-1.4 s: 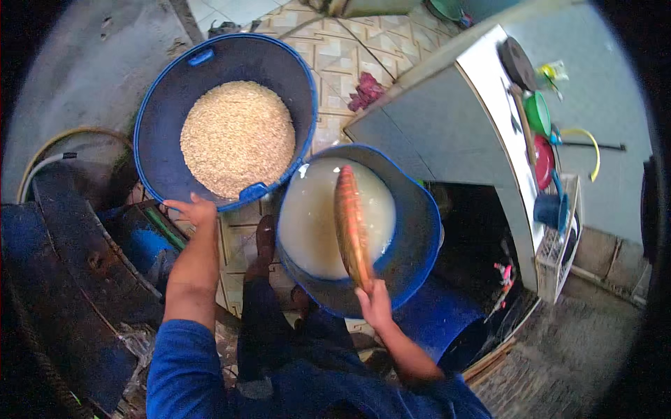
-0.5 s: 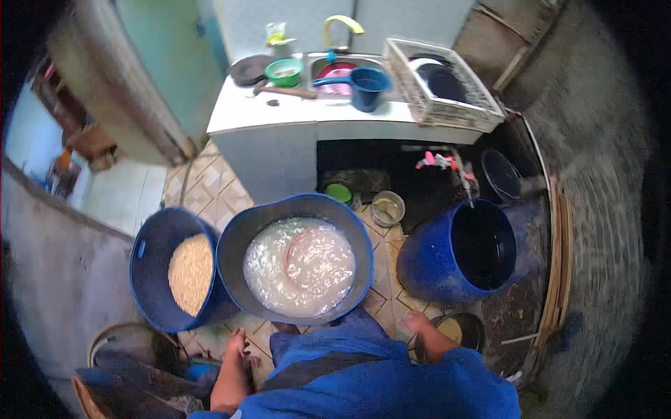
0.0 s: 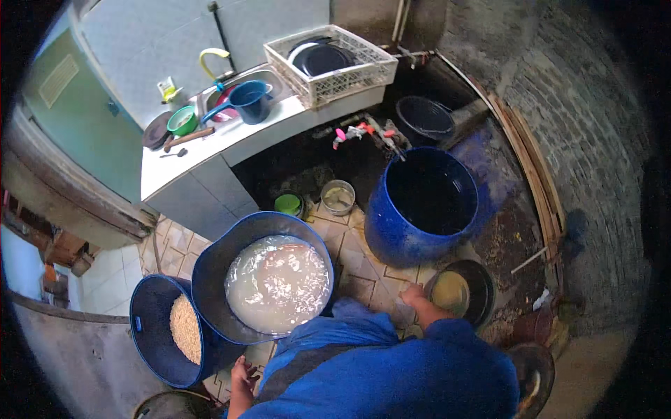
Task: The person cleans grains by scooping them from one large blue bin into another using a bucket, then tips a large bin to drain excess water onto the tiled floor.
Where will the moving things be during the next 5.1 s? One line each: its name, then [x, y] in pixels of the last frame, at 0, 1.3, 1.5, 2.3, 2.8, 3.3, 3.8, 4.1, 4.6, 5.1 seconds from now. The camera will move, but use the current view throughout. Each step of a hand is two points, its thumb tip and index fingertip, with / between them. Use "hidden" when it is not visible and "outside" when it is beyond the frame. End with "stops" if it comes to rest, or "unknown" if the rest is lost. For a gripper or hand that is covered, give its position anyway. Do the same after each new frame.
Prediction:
left hand: [243, 355]/[242, 356] [248, 358]/[247, 357] [253, 355]/[253, 354] [248, 351]/[250, 350] [249, 357]/[248, 355] [254, 344]/[252, 342] [277, 355]/[269, 350] [302, 329]/[287, 316] [317, 322]/[312, 314] [313, 328]/[305, 326]
right hand: [399, 289]/[410, 289] [415, 322]/[414, 326] [420, 326]/[420, 328] [414, 317]/[415, 321] [409, 382]/[410, 383] [414, 355]/[415, 354] [422, 363]/[421, 363] [419, 375]/[419, 374] [393, 357]/[402, 355] [389, 323]/[397, 321]

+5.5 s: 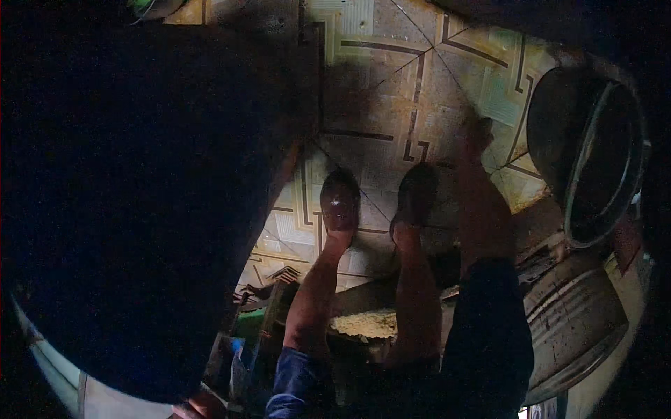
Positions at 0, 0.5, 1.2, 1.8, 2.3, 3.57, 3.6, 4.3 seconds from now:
left hand: [213, 401]/[196, 370] [221, 388]/[201, 356] [219, 374]/[198, 345] [209, 380]/[187, 354] [208, 375]/[185, 350] [211, 318]/[194, 273] [208, 318]/[188, 267] [71, 242]/[88, 169]
right hand: [467, 123]/[480, 120] [354, 93]/[379, 73] [408, 130]/[403, 120] [437, 138]/[449, 131] [426, 136]/[429, 133] [555, 362]/[548, 358] [547, 364]/[540, 356] [384, 380]/[378, 379]

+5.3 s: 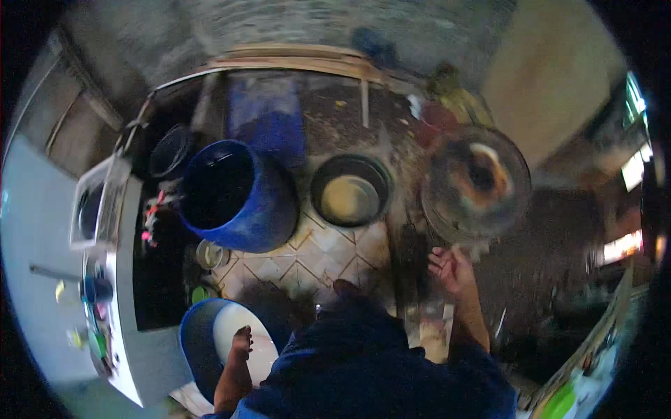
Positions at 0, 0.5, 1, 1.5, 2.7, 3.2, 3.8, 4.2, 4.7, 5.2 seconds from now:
black bucket with wire handle: [171, 152] [171, 152] [171, 152] [171, 152] [171, 152] [171, 152] [171, 152] [175, 149] [169, 128] [172, 269]
left hand: [249, 326]/[248, 328] [263, 344]/[265, 346] [278, 339]/[278, 341] [280, 349]/[285, 351] [280, 373]/[283, 371] [264, 344]/[267, 345] [237, 337]/[236, 336] [256, 354]/[254, 356] [269, 365]/[273, 370] [282, 384]/[294, 399]
right hand: [453, 247]/[445, 249] [401, 238]/[403, 238] [400, 224]/[402, 225] [407, 203]/[408, 205] [302, 275]/[302, 274] [281, 244]/[280, 246] [181, 159]/[191, 148] [189, 143]/[196, 147] [196, 128]/[201, 129] [177, 234]/[168, 225]

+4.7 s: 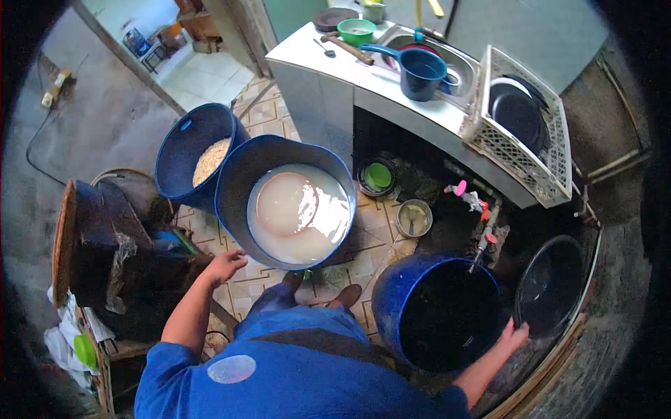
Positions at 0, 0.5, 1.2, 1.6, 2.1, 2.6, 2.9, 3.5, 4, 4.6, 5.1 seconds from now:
black bucket with wire handle: [549, 286] [400, 230] [294, 195] [292, 192] [293, 198] [286, 204] [277, 199] [237, 194] [270, 307] [309, 399] outside
left hand: [244, 262]/[242, 254] [238, 229]/[221, 226] [240, 225]/[225, 224] [242, 226]/[226, 225] [243, 226]/[229, 227] [244, 227]/[229, 225] [244, 227]/[229, 224] [242, 227]/[227, 224] [255, 235]/[263, 240] [307, 371]/[308, 365] [328, 418]/[332, 413]
right hand: [525, 317]/[521, 318] [423, 280]/[446, 264] [309, 197]/[311, 179] [299, 201]/[297, 186] [298, 206]/[297, 189] [293, 214]/[295, 209] [283, 206]/[291, 212] [258, 216]/[256, 227] [252, 315]/[253, 320] outside/[309, 415] outside

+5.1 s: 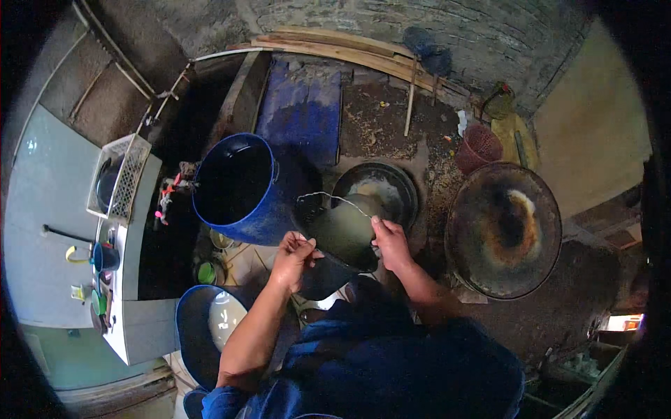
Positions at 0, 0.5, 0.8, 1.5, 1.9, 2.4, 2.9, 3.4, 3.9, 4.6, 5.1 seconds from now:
black bucket with wire handle: [333, 243] [300, 213] [300, 187] [246, 286] [229, 318] [224, 332] [228, 333] [239, 340] [247, 347] [227, 359] [191, 358]
left hand: [313, 241]/[304, 241] [333, 207]/[324, 202] [361, 210]/[354, 197] [231, 314]/[219, 312] [241, 372]/[243, 375] [251, 381]/[255, 391] [252, 386]/[254, 392] [253, 385]/[257, 391] [252, 384]/[255, 390] [255, 384]/[256, 391] [257, 383]/[254, 396]
right hand: [374, 219]/[372, 232] [390, 208]/[382, 225] [393, 212]/[377, 222] [316, 237]/[310, 218] [231, 292]/[223, 271] [221, 317]/[205, 305] [236, 327]/[219, 326] [250, 337]/[234, 336] [253, 342]/[246, 339] [221, 348]/[224, 349] [190, 345]/[196, 350]

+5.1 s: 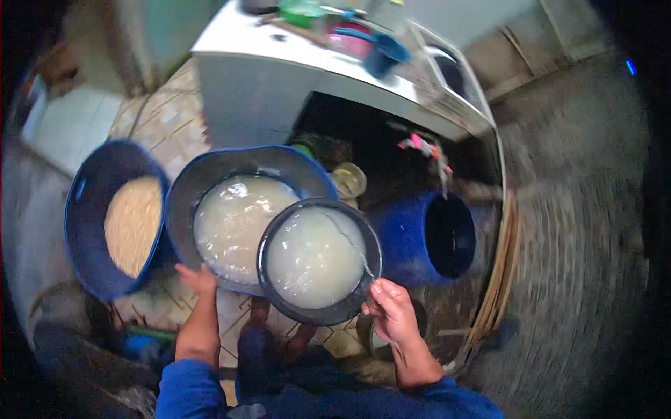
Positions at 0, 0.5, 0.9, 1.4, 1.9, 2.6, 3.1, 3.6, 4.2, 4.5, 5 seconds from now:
black bucket with wire handle: [319, 261] [414, 338] [427, 355] [448, 356] [482, 336] [471, 334] [364, 271] [278, 228] [261, 214] [249, 214] [243, 230]
left hand: [200, 266]/[177, 264] [341, 315]/[337, 319] [418, 339]/[414, 338] [458, 349]/[458, 345] [480, 367]/[486, 364] [465, 317]/[467, 308] [273, 276]/[273, 274] [209, 263]/[191, 270] [207, 272]/[192, 272] stops
right hand: [376, 285]/[373, 297] [425, 338]/[415, 346] [448, 358]/[437, 364] [455, 364]/[446, 366] [454, 374]/[449, 374] [464, 351]/[467, 340] [419, 285]/[417, 271] [311, 225]/[320, 209] [274, 224]/[274, 203] [262, 228]/[262, 209] [254, 241]/[257, 219]

